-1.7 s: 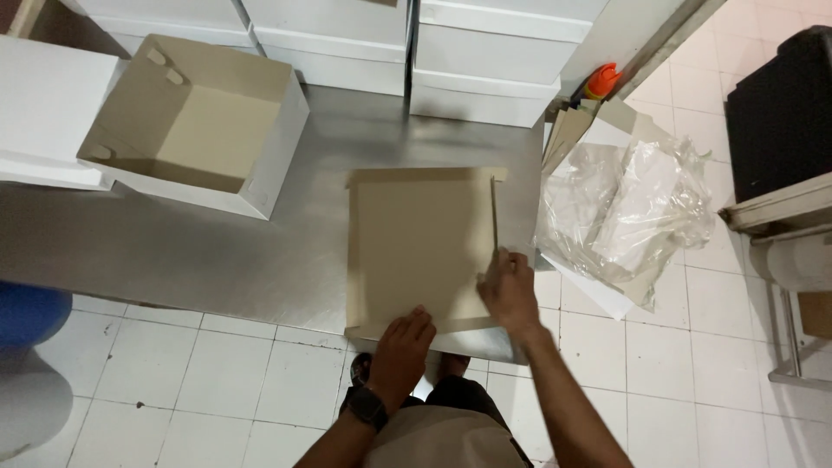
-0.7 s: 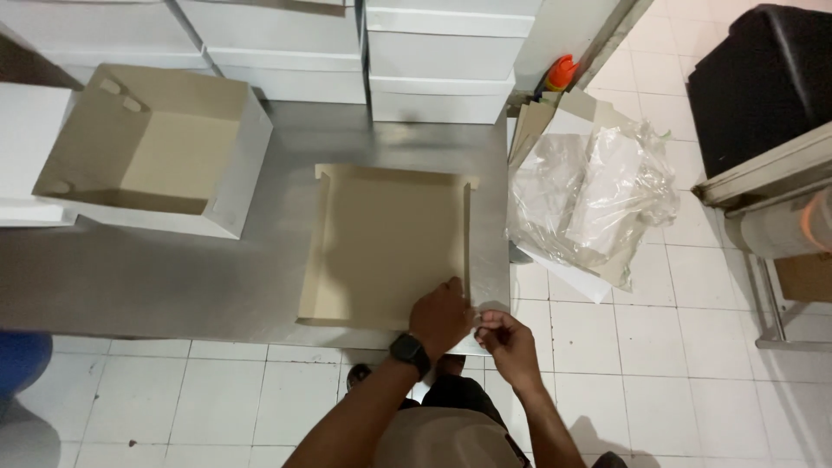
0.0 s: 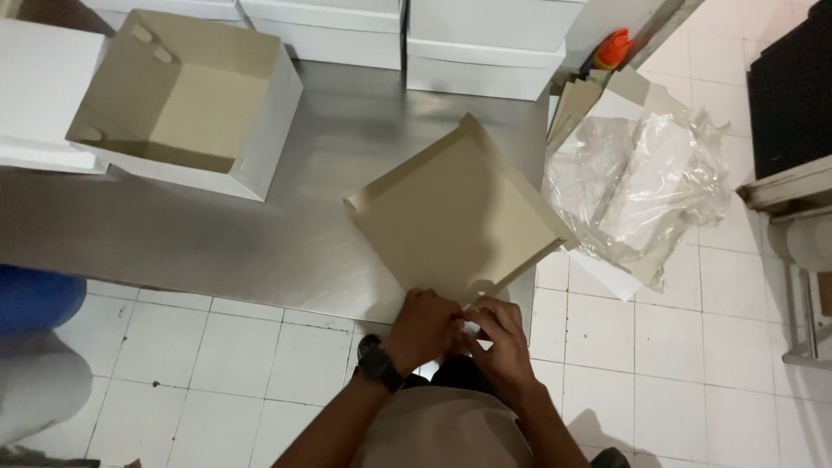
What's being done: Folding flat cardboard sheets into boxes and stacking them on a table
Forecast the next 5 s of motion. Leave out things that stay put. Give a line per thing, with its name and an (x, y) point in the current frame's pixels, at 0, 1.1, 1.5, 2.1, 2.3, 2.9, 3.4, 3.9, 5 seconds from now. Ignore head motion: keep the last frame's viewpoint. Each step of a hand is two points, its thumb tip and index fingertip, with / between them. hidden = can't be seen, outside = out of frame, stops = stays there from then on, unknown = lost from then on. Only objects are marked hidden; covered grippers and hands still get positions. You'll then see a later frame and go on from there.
shallow cardboard box lid, white outside and brown inside: (459, 217) (461, 224) (455, 221) (448, 211) (448, 209) (437, 211) (437, 212) (425, 215) (422, 214)
left hand: (458, 324)/(454, 329) (437, 335)/(435, 338) (435, 328)/(442, 332) (445, 321)/(439, 326) (431, 319)/(436, 323) (437, 318)/(441, 325) (438, 316)/(442, 318) (445, 318)/(446, 317) (428, 320)/(440, 319)
right hand: (463, 332)/(462, 315) (475, 327)/(456, 322) (469, 323)/(455, 323) (464, 321)/(479, 311) (459, 318)/(478, 309) (458, 319)/(475, 313) (456, 319)/(474, 312) (457, 320)/(474, 311) (458, 327)/(463, 314)

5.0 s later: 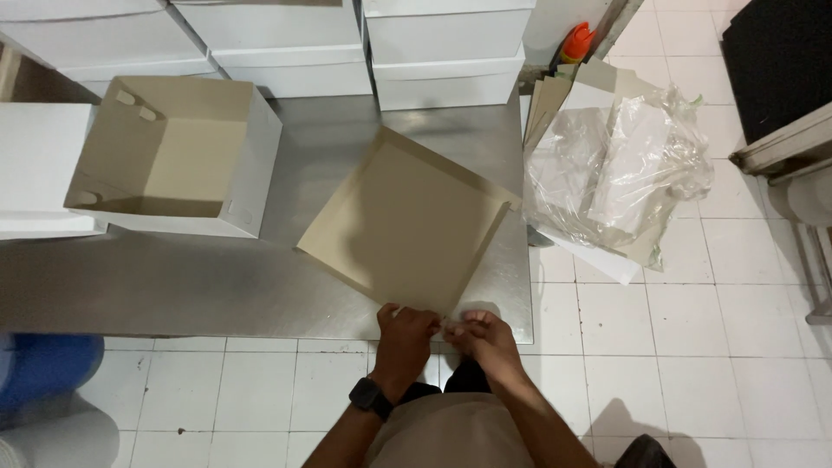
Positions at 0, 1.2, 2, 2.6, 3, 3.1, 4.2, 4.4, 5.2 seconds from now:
shallow cardboard box lid, white outside and brown inside: (408, 227) (430, 239) (388, 284) (374, 298) (363, 310) (360, 314) (355, 315) stops
left hand: (429, 329)/(440, 327) (400, 355)/(406, 344) (477, 339)/(473, 316) (484, 350)/(473, 342) (468, 323)/(475, 309) (473, 320)/(474, 313) (458, 324)/(468, 320) (455, 321)/(458, 328) (468, 318)/(468, 315)
right hand: (458, 332)/(462, 319) (537, 306)/(553, 296) (513, 295)/(519, 289) (494, 316)/(501, 303) (479, 322)/(481, 303) (475, 321)/(482, 301) (479, 319)/(503, 310) stops

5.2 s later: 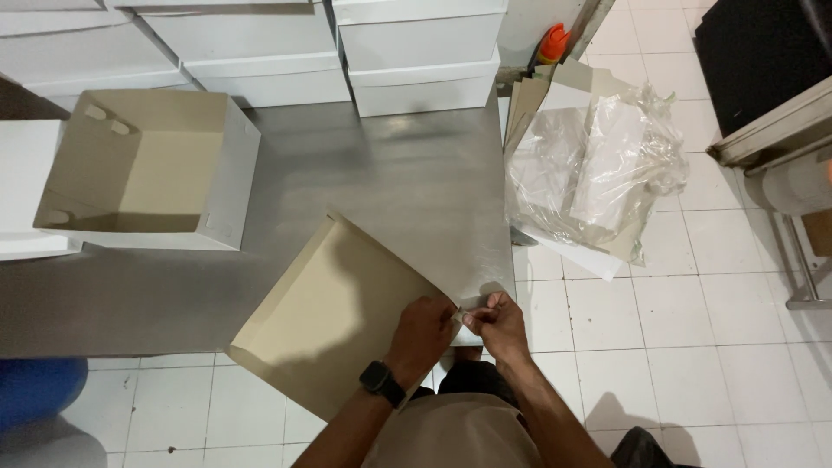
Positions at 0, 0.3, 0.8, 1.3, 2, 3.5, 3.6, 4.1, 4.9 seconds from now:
shallow cardboard box lid, white outside and brown inside: (338, 328) (340, 328) (340, 332) (340, 335) (350, 303) (388, 230) (388, 224) (384, 227) (388, 250)
left hand: (454, 321)/(454, 317) (457, 318)/(458, 315) (454, 318)/(452, 320) (447, 311)/(453, 314) (444, 326)/(456, 321) (436, 335)/(429, 310) (438, 338)/(436, 294) (430, 323)/(426, 310) (462, 342)/(461, 330)
right hand: (464, 316)/(486, 306) (466, 315)/(488, 304) (461, 314)/(481, 305) (460, 309)/(476, 297) (477, 318)/(487, 304) (494, 301)/(509, 296) (492, 299)/(509, 295) (491, 311)/(499, 309) (462, 301)/(473, 292)

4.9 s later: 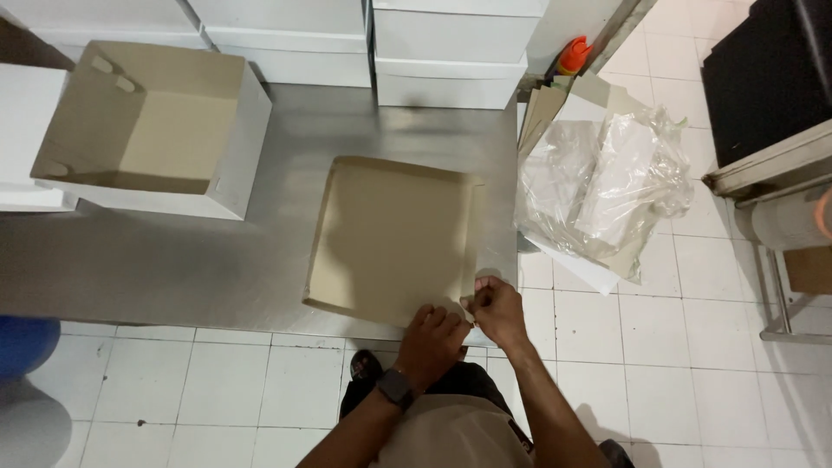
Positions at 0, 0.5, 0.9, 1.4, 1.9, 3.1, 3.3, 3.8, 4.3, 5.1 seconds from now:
shallow cardboard box lid, white outside and brown inside: (395, 243) (391, 244) (385, 255) (385, 243) (384, 235) (383, 235) (381, 237) (374, 241) (339, 256) (385, 235)
left hand: (460, 342)/(462, 330) (454, 327)/(450, 331) (460, 341)/(448, 333) (449, 327)/(441, 327) (430, 319)/(429, 328) (414, 331)/(423, 335) (423, 329)/(426, 330) (418, 332)/(423, 330) (408, 335)/(426, 325) (411, 335)/(425, 327)
right hand: (463, 301)/(476, 294) (467, 306)/(471, 298) (462, 310)/(468, 300) (460, 327)/(459, 305) (437, 330)/(437, 319) (434, 324)/(453, 314) (438, 329)/(457, 315) (431, 326)/(443, 312) (426, 328)/(433, 304) (422, 328)/(424, 318)

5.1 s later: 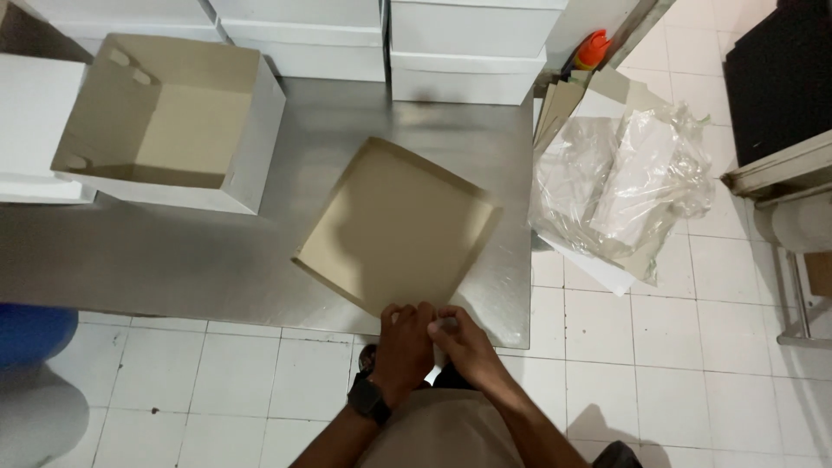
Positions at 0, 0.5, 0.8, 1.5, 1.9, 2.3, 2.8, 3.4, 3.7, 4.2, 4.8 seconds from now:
shallow cardboard box lid, white outside and brown inside: (395, 233) (436, 240) (448, 258) (430, 249) (419, 252) (413, 264) (409, 267) (386, 265) (384, 268) stops
left hand: (420, 334)/(435, 325) (387, 346)/(396, 341) (388, 340)/(400, 321) (471, 353)/(466, 354) (461, 345)/(462, 351) (474, 344)/(474, 354) (469, 349)/(473, 354) (469, 317)/(481, 312) (466, 315)/(466, 317) (459, 319)/(461, 323) (463, 330)/(468, 324)
right hand: (432, 327)/(434, 317) (543, 300)/(551, 297) (528, 308)/(528, 311) (491, 348)/(487, 347) (486, 359)/(479, 342) (494, 334)/(495, 338) (493, 327)/(487, 321) (483, 329)/(499, 317) (477, 325)/(501, 323) stops

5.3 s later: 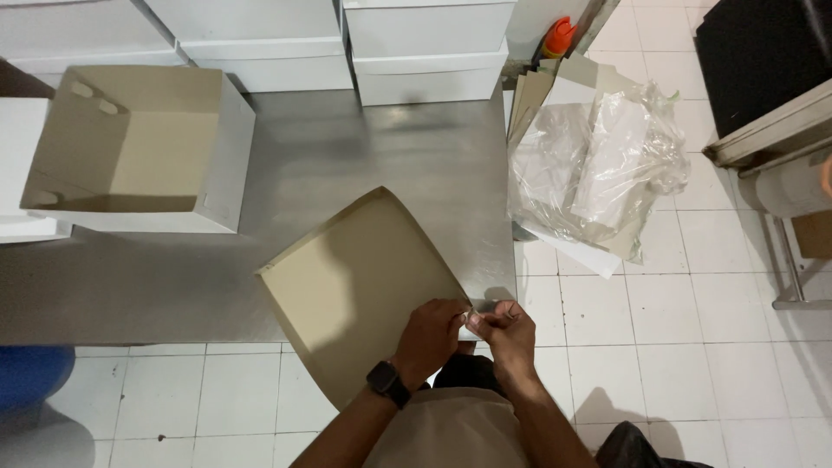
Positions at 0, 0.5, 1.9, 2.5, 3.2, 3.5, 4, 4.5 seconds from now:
shallow cardboard box lid, white outside and brown inside: (365, 296) (361, 316) (348, 306) (409, 313) (328, 286) (244, 233) (138, 141) (134, 136)
deep white cardboard box with brown interior: (139, 148) (139, 148) (139, 148) (139, 148) (139, 148) (139, 148) (139, 148) (159, 225)
left hand: (463, 315)/(469, 316) (458, 319)/(475, 311) (449, 303)/(449, 298) (433, 370)/(415, 383) (236, 348)/(209, 325) (118, 291)/(108, 264) (32, 166)/(42, 158) (38, 177)/(44, 162)
right hand: (471, 318)/(494, 316) (480, 312)/(486, 301) (505, 311)/(494, 310) (513, 263)/(497, 253) (408, 237)/(400, 238) (336, 186)/(330, 200) (222, 110)/(246, 123) (195, 92)/(225, 104)

